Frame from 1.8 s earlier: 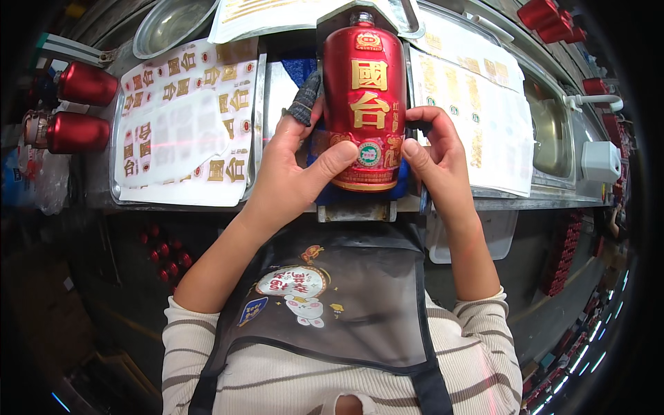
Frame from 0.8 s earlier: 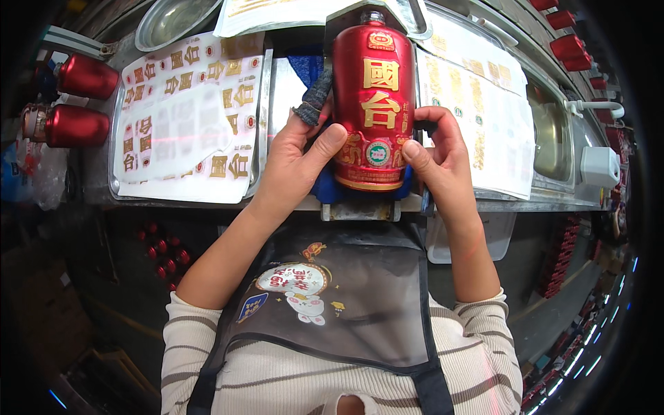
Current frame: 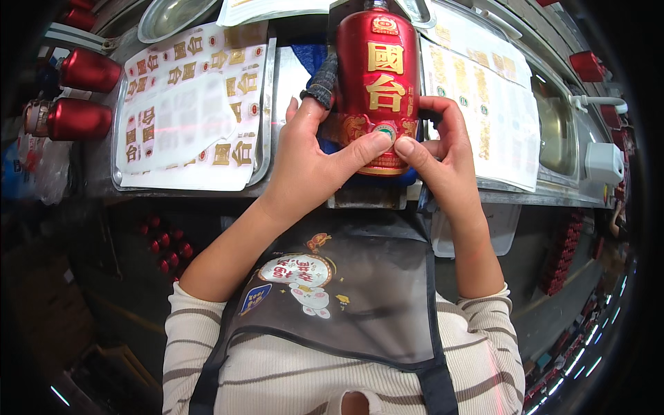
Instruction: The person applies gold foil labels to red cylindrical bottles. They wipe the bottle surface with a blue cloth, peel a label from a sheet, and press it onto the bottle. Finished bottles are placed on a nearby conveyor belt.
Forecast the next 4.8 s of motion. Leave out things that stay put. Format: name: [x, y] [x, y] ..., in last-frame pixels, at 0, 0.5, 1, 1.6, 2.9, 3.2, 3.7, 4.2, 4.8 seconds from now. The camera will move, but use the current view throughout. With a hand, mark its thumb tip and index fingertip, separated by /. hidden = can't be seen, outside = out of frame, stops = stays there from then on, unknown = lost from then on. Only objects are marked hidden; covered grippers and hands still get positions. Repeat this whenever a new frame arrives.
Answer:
left hand: [383, 139]/[354, 93] [346, 128]/[330, 82] [350, 139]/[337, 86] [353, 120]/[344, 87] [377, 126]/[350, 77] [382, 128]/[354, 80] [352, 144]/[320, 84] [354, 156]/[324, 91] [335, 136]/[320, 89]
right hand: [397, 139]/[417, 104] [415, 143]/[420, 107] [413, 148]/[423, 106] [407, 152]/[419, 108] [415, 127]/[413, 103] [410, 128]/[412, 104] [412, 144]/[412, 108] [404, 146]/[415, 105] [415, 145]/[419, 108]

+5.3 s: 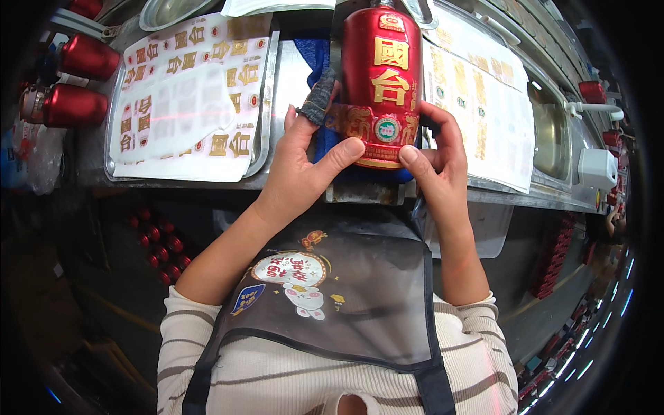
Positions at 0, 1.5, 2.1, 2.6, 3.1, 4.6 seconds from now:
red bottle with gold labels: [381, 86] [376, 81] [369, 83] [361, 84] [355, 83] [379, 83]
blue wiping cloth pad: [419, 202] [423, 163] [454, 140] [394, 206] [402, 145] [437, 151]
left hand: [359, 145]/[337, 89] [364, 181]/[360, 153] [377, 173]/[353, 92] [365, 181]/[334, 89] [366, 180]/[334, 90] [384, 123]/[352, 67]
right hand: [402, 146]/[419, 103] [420, 155]/[441, 134] [461, 126]/[461, 116] [391, 200]/[404, 125] [404, 129]/[412, 116] [429, 150]/[449, 132]

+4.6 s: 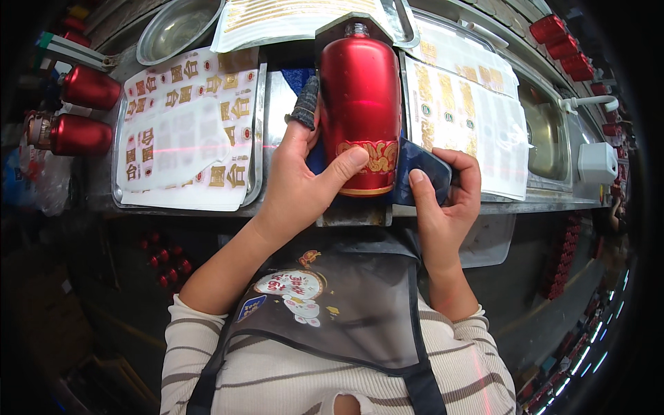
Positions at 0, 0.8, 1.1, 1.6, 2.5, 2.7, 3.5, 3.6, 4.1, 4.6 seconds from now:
red bottle with gold labels: [360, 112] [376, 107] [387, 106] [384, 104] [380, 103] [372, 105] [353, 114] [352, 115] [348, 117] [344, 116]
blue wiping cloth pad: [422, 172] [380, 203] [349, 208] [395, 106] [382, 206] [430, 133] [425, 159] [384, 218] [437, 184] [404, 215]
left hand: [366, 151]/[335, 98] [337, 143]/[329, 95] [335, 136]/[336, 93] [347, 154]/[324, 100] [367, 205]/[350, 131] [376, 184]/[367, 117] [354, 196]/[337, 121] [365, 204]/[341, 115] [361, 211]/[319, 114] [360, 151]/[332, 111]
right hand: [415, 172]/[434, 152] [367, 200]/[364, 175] [355, 231]/[322, 212] [390, 104]/[391, 80] [390, 207]/[372, 184] [424, 137]/[427, 123] [409, 165]/[426, 144] [387, 220]/[393, 209] [440, 151]/[432, 153] [384, 162]/[398, 161]

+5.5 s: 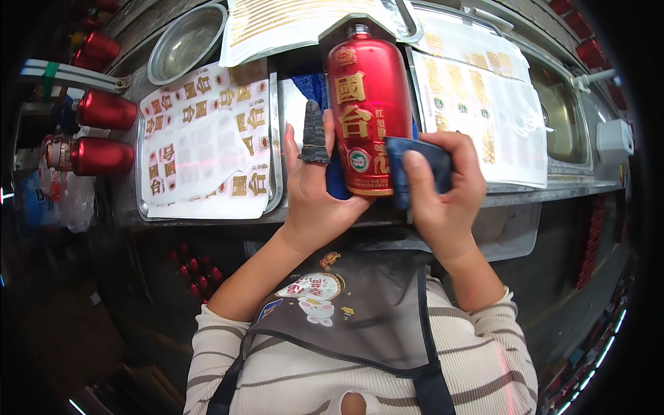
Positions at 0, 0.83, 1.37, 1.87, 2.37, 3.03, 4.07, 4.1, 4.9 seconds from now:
blue wiping cloth pad: [417, 170] [438, 159] [415, 177] [404, 202] [402, 186] [467, 131] [400, 11] [394, 11] [441, 242]
left hand: [376, 188]/[328, 115] [376, 193]/[368, 133] [359, 182]/[364, 151] [376, 180]/[387, 126] [371, 175]/[386, 121] [259, 75]/[241, 70] outside outside [349, 208]/[335, 185]
right hand: [410, 156]/[419, 142] [431, 146]/[441, 134] [408, 195]/[408, 177] [411, 199]/[405, 183] [403, 189]/[402, 169] [484, 113]/[476, 98] [392, 16]/outside [384, 16]/outside [415, 199]/[420, 198]

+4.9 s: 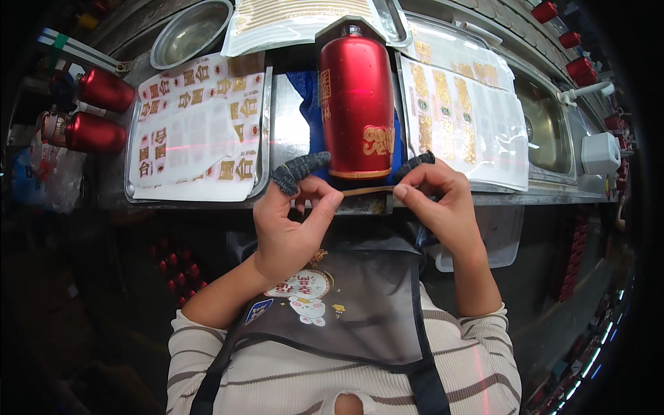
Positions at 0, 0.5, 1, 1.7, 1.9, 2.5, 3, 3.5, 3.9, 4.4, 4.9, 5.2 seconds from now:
red bottle with gold labels: [358, 105] [358, 105] [358, 105] [358, 105] [358, 105] [364, 127] [148, 341] [279, 387] [284, 397] [280, 396] stops
blue wiping cloth pad: [423, 232] [430, 225] [491, 136] [416, 43] [466, 101] hidden hidden hidden hidden hidden hidden hidden
thin gold foil strip: [366, 191] [374, 181] [370, 52] [315, 36] [292, 39] hidden hidden hidden hidden hidden hidden hidden
left hand: [333, 195]/[321, 171] [339, 180]/[325, 146] [294, 32]/[279, 18] [232, 43]/[230, 41] [209, 50]/[203, 52] [348, 30]/[338, 33] [146, 306]/[148, 314] [274, 382]/[278, 385] [292, 396]/[296, 396] [292, 394]/[291, 395] [265, 298]/[266, 300] [148, 271]/[142, 267]
right hand: [398, 190]/[403, 190] [406, 181]/[413, 187] [449, 93]/[447, 95] [401, 22]/[395, 18] [439, 64]/[431, 46] [372, 187]/[405, 93] [246, 178]/[188, 186] [312, 140]/[315, 131] [278, 175]/[281, 166] [265, 182]/[265, 173] [326, 167]/[325, 159] [319, 249]/[312, 236]

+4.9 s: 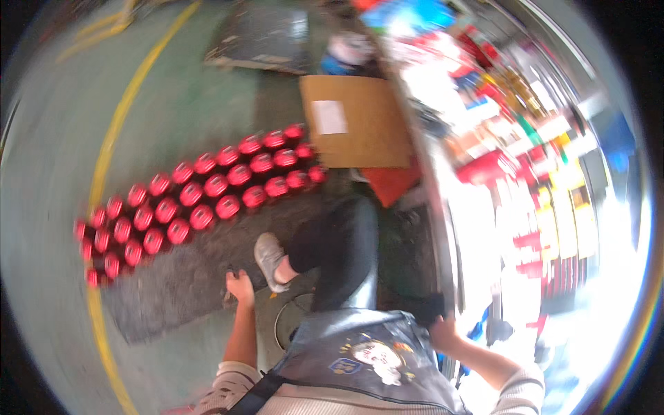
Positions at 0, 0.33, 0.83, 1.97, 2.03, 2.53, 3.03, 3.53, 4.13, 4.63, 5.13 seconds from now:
blue wiping cloth pad: hidden hidden [463, 386] hidden hidden [516, 350] [511, 354] [505, 360] [465, 370] [460, 379] [465, 386]
plain red bottle: [480, 169] [480, 169] [468, 151] [477, 345] [477, 343] [474, 344] [474, 341] [471, 339] [475, 339] [472, 346] [469, 346]
plain red bottle: hidden [530, 265] [530, 265] [530, 265] [530, 265] [516, 343] [512, 348] [519, 362] hidden hidden hidden
left hand: [239, 269]/[232, 267] [380, 194]/[375, 180] [477, 157]/[476, 128] [493, 347]/[493, 324] [491, 347]/[493, 323] [487, 348]/[484, 325] [487, 341]/[484, 317] [487, 335]/[486, 320] [477, 343]/[481, 321] [468, 352]/[477, 326] [493, 270]/[489, 257]
right hand: [427, 333]/[429, 330] [450, 360]/[453, 354] [464, 375]/[466, 372] [454, 367]/[486, 352] [455, 368]/[483, 351] [528, 335]/[530, 351] [524, 342]/[522, 357] [522, 351]/[526, 357] [455, 363]/[484, 354] [450, 371]/[476, 362] [461, 376]/[473, 369]

